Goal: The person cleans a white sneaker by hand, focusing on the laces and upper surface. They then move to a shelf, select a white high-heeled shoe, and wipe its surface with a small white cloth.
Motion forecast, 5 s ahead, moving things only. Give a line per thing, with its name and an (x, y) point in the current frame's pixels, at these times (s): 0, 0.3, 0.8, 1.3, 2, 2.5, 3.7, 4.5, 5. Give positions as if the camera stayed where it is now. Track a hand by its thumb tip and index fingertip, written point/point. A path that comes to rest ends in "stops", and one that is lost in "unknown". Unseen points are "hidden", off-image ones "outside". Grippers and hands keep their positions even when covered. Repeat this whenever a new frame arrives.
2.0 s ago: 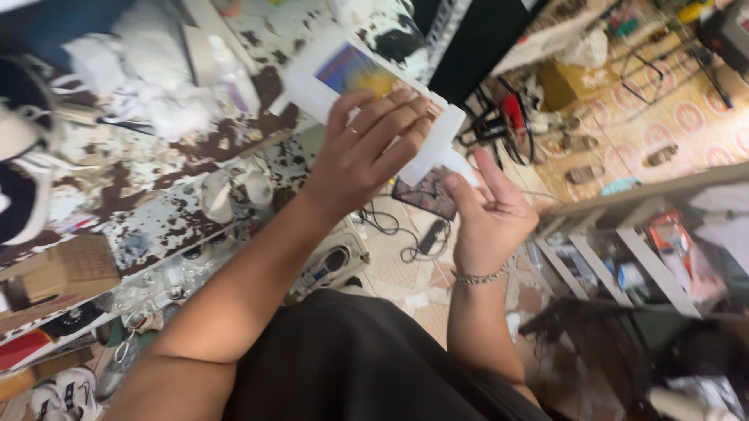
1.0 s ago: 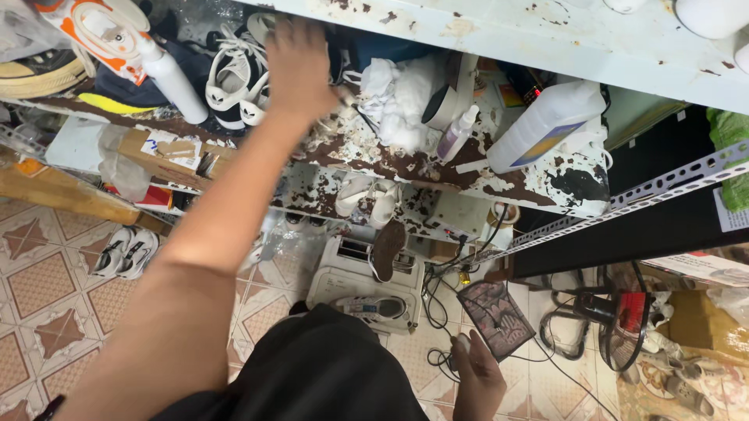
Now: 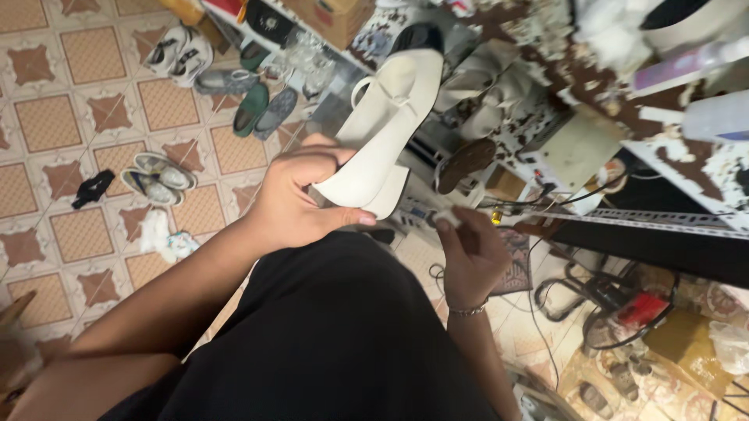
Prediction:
white heeled shoe with black toe cap: (384, 126) (359, 121) (309, 107) (287, 97) (294, 108) (296, 116) (297, 142) (281, 146) (287, 157)
small white cotton wad: (444, 219) (398, 180) (268, 173) (254, 160) (302, 90) (298, 90) (278, 154) (248, 163) (253, 174)
left hand: (369, 224)/(347, 192) (328, 225)/(300, 188) (259, 203)/(206, 176) (244, 162)/(186, 150) (240, 151)/(192, 148) (241, 154)/(193, 151) (250, 147)/(230, 145) (245, 138)/(236, 137) (232, 132)/(223, 134)
right hand: (440, 223)/(457, 208) (396, 188)/(417, 161) (280, 166)/(280, 154) (270, 145)/(268, 132) (295, 101)/(299, 88) (298, 101)/(299, 87) (289, 141)/(290, 129) (266, 154)/(265, 142) (276, 155)/(273, 144)

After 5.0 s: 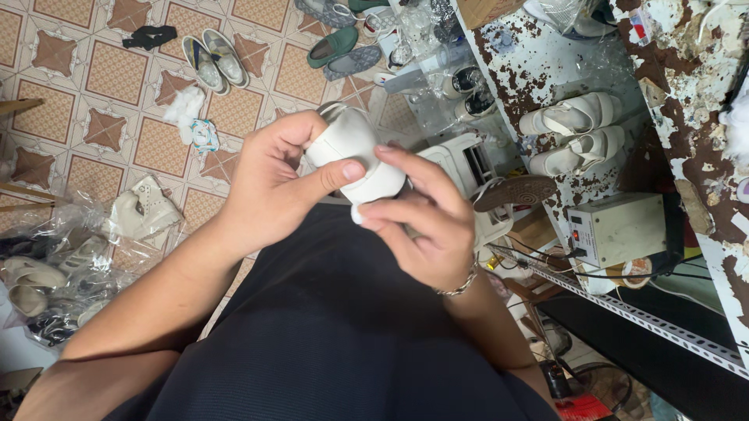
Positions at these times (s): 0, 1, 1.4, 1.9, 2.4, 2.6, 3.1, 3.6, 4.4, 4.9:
white heeled shoe with black toe cap: (355, 152) (368, 173) (353, 172) (354, 181) (357, 189) (351, 184) (353, 181) (355, 179) (365, 160) (363, 152)
small white cotton wad: (357, 214) (416, 177) (424, 171) (418, 172) (406, 176) (354, 211) (394, 207) (423, 183) (450, 178) (340, 215)
left hand: (356, 171)/(344, 166) (359, 187)/(355, 163) (347, 171)/(345, 155) (359, 174)/(360, 160) (373, 177)/(368, 168) (373, 160)/(370, 152) (374, 149)/(369, 146) (371, 151)/(366, 148) (355, 151)/(360, 154) (365, 155)/(361, 159)
right hand: (385, 204)/(387, 194) (420, 186)/(420, 177) (436, 173)/(434, 166) (425, 172)/(426, 166) (413, 181)/(416, 174) (375, 208)/(378, 204) (393, 200)/(400, 195) (414, 190)/(417, 185) (456, 184)/(472, 170) (358, 218)/(360, 211)

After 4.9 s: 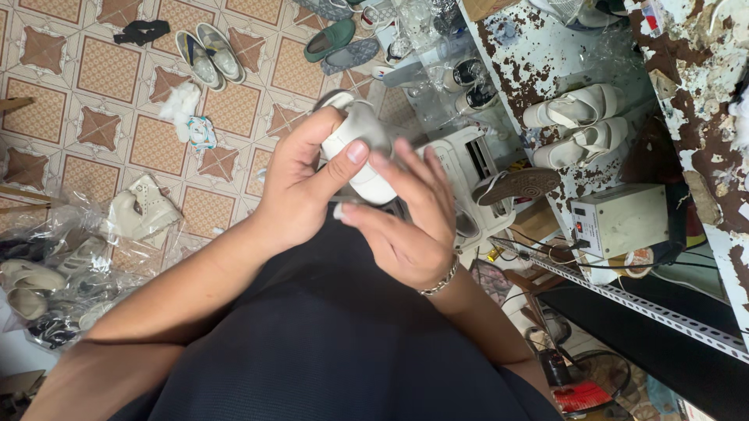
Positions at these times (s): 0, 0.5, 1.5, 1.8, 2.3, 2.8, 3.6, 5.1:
white heeled shoe with black toe cap: (360, 146) (369, 143) (405, 138) (408, 128) (393, 125) (394, 127) (397, 129) (374, 157)
small white cotton wad: (339, 212) (395, 229) (473, 191) (465, 203) (452, 186) (389, 181) (436, 157) (399, 178)
left hand: (364, 149)/(359, 154) (340, 173)/(333, 184) (367, 258)/(366, 233) (389, 247)/(391, 199) (387, 227)/(339, 204) (388, 240)/(337, 178) (383, 238)/(343, 184) (388, 231)/(362, 158)
right hand: (357, 214)/(359, 206) (399, 218)/(404, 213) (472, 197)/(470, 186) (464, 204)/(460, 201) (453, 181)/(444, 177) (391, 189)/(398, 181) (432, 168)/(436, 159) (397, 182)/(401, 176)

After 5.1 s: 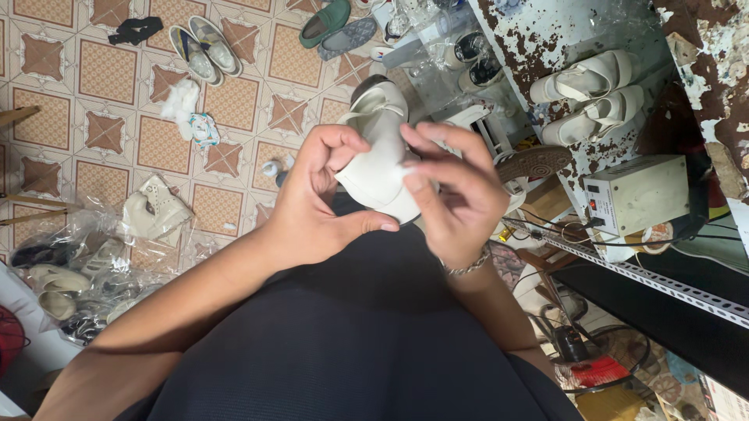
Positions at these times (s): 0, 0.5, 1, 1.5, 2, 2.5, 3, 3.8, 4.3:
white heeled shoe with black toe cap: (378, 150) (376, 130) (375, 134) (401, 132) (390, 137) (377, 123) (387, 126) (394, 119) (393, 113)
small white cotton wad: (404, 172) (362, 206) (393, 161) (487, 108) (465, 114) (423, 152) (413, 132) (423, 143) (384, 184)
left hand: (393, 228)/(365, 151) (396, 221)/(381, 141) (392, 227)/(382, 134) (380, 243)/(379, 153) (373, 247)/(385, 172) (372, 218)/(375, 163) (373, 231)/(385, 172) (355, 225)/(380, 181) (345, 221)/(377, 183)
right hand: (402, 176)/(406, 171) (376, 205)/(381, 197) (390, 165)/(395, 157) (487, 116)/(479, 103) (477, 120)/(452, 104) (426, 159)/(447, 150) (407, 148)/(416, 140) (418, 152)/(431, 147) (393, 175)/(400, 178)

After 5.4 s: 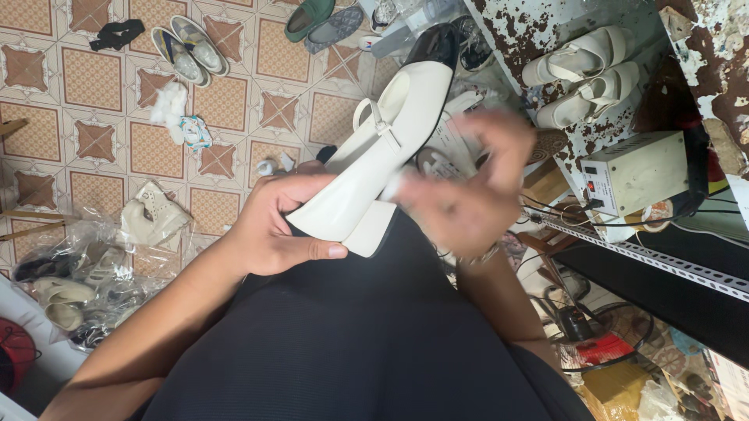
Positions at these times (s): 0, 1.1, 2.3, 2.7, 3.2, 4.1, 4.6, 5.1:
white heeled shoe with black toe cap: (374, 150) (390, 143) (393, 149) (395, 150) (386, 136) (381, 145) (353, 135) (361, 131)
small white cotton wad: (393, 185) (454, 138) (453, 139) (447, 141) (460, 143) (422, 189) (476, 100) (431, 98)
left hand: (344, 255)/(358, 190) (344, 261)/(360, 214) (333, 251)/(377, 215) (325, 248)/(380, 217) (320, 242)/(371, 210) (347, 253)/(361, 205) (345, 223)/(355, 138) (362, 184)/(363, 160)
right hand: (387, 194)/(398, 188) (445, 153)/(460, 148) (446, 139)/(459, 140) (447, 143)/(462, 139) (459, 142)/(474, 136) (432, 192)/(442, 183) (483, 112)/(482, 105) (437, 113)/(431, 106)

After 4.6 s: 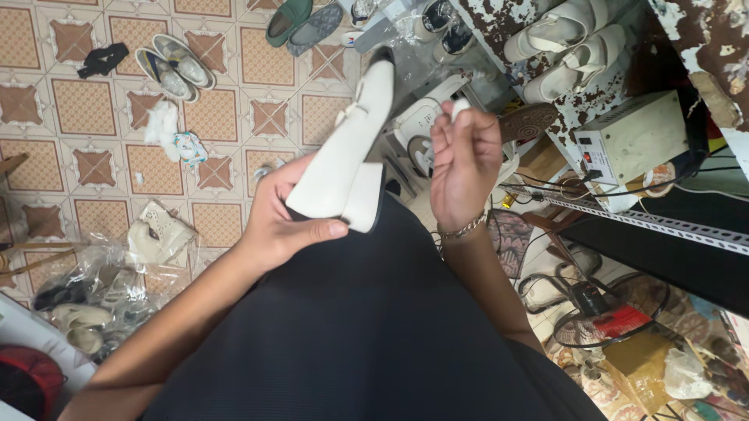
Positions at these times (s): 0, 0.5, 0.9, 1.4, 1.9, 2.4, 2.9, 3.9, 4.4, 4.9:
white heeled shoe with black toe cap: (346, 152) (354, 148) (365, 147) (364, 143) (379, 141) (393, 200) (399, 195) (403, 191) stops
small white cotton wad: (460, 108) (417, 110) (427, 132) (356, 152) (349, 174) (373, 169) (396, 165) (412, 165) (435, 136) (438, 148)
left hand: (347, 235)/(349, 155) (359, 197)/(358, 174) (358, 180)/(360, 159) (368, 186)/(373, 161) (380, 197)/(380, 148) (405, 203)/(412, 151) (412, 210)/(421, 162) (417, 217)/(428, 172) (415, 222)/(430, 175) (411, 223)/(428, 168)
right hand: (467, 119)/(466, 113) (424, 123)/(418, 118) (433, 147)/(443, 130) (367, 156)/(370, 145) (371, 172)/(375, 162) (391, 167)/(395, 153) (413, 154)/(416, 143) (424, 164)/(428, 156) (436, 142)/(440, 134) (443, 142)/(445, 140)

